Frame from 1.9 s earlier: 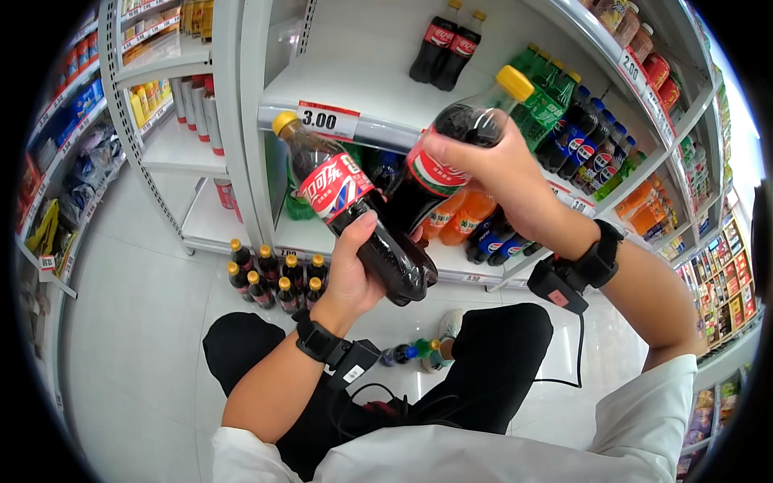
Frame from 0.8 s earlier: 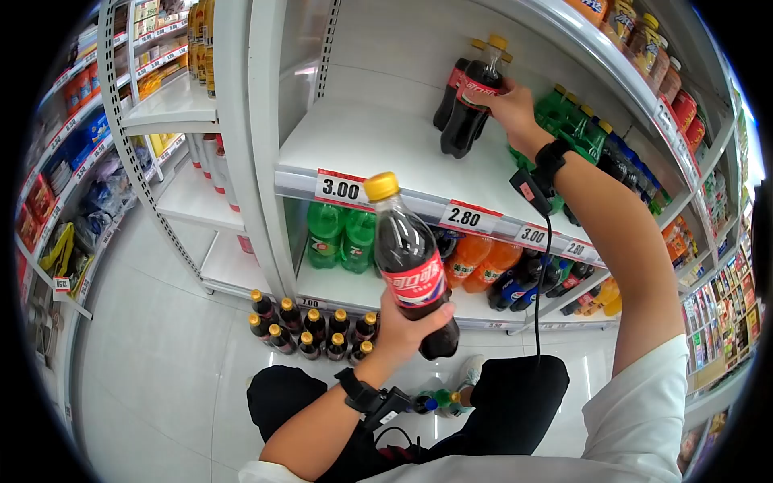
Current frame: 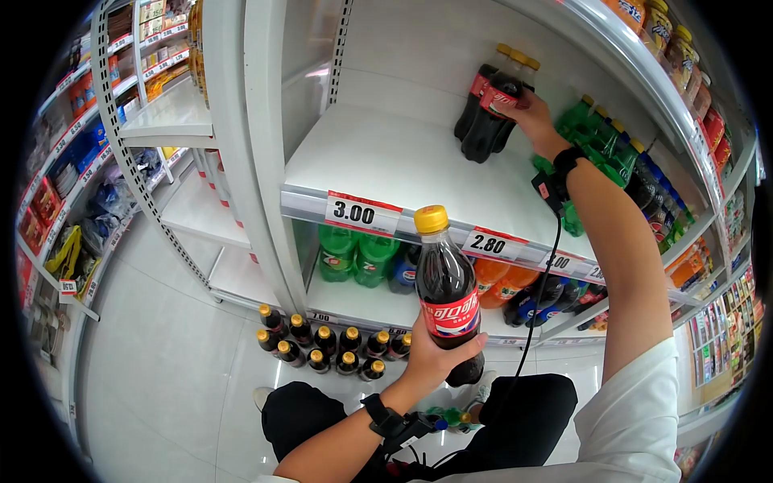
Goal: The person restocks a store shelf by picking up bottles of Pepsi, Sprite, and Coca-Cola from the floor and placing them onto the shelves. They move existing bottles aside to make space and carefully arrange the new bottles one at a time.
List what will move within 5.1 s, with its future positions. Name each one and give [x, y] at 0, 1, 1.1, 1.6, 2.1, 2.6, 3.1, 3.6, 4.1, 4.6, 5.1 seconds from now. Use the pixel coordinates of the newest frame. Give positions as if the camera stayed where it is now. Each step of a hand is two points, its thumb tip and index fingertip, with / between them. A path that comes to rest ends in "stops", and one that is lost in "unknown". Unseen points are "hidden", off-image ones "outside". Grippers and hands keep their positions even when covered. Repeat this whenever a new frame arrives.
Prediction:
Coca-Cola bottle with yellow cap and red-blue label: [449, 299] [444, 296] [448, 296] [552, 181] [534, 136] [527, 126] [523, 122] [522, 120] hidden hidden hidden
Coca-Cola bottle with yellow cap and red-green label: hidden hidden hidden hidden hidden hidden hidden hidden [416, 356] [417, 350] [397, 345]
left hand: [485, 339]/[463, 298] [483, 330]/[458, 292] [485, 329]/[457, 288] [449, 315]/[417, 272] [439, 311]/[423, 286] [439, 309]/[424, 290] [442, 308]/[430, 289] [443, 308]/[431, 289] [359, 279]/[353, 265] [317, 262]/[316, 254] [310, 274]/[314, 264]
right hand: [495, 101]/[503, 87] [449, 308]/[450, 261] [442, 324]/[449, 262] [559, 165]/[561, 147] [526, 120]/[543, 114] [520, 110]/[532, 109] [520, 106]/[526, 104] [515, 105]/[527, 99] [490, 314]/[489, 300] [418, 341]/[416, 324] [404, 347]/[397, 327]

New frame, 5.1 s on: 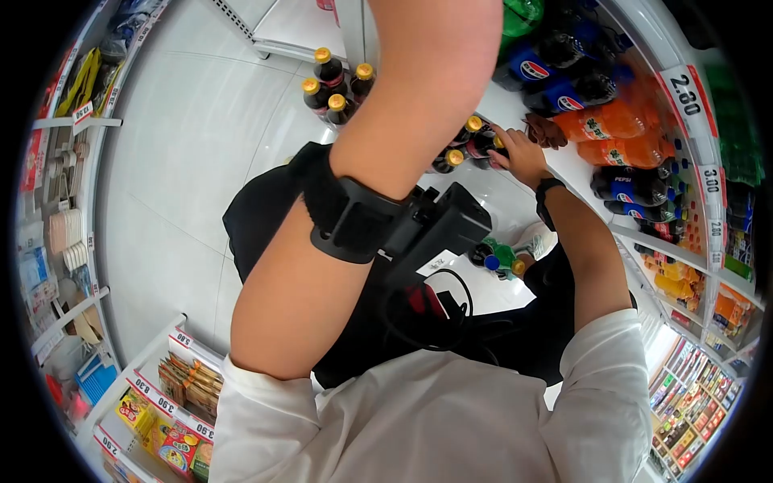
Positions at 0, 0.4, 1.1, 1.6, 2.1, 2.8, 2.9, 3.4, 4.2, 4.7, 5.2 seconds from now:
Coca-Cola bottle with yellow cap and red-blue label: [464, 133] [486, 146] [590, 247] [521, 240] [529, 236] [524, 213] [521, 207] [542, 153] [525, 117] [717, 93] hidden
Coca-Cola bottle with yellow cap and red-green label: [486, 145] [496, 169] [663, 313] [608, 289] [617, 285] [651, 286] [653, 278] [643, 210] [679, 243] [691, 261] [688, 272]
left hand: outside outside [592, 216]/[582, 244] [550, 223]/[567, 276] [578, 217]/[576, 247] [612, 192]/[616, 243] [604, 186]/[602, 225] [635, 169]/[625, 172] [616, 106]/[653, 171] unknown
right hand: [492, 151]/[494, 124] [501, 149]/[504, 135] [686, 266]/[694, 224] [639, 204]/[629, 184] [651, 209]/[639, 179] [694, 212]/[696, 181] [697, 203]/[699, 181] [647, 217]/[644, 184] [695, 248]/[673, 208] [707, 268]/[694, 232] [706, 280]/[698, 249]

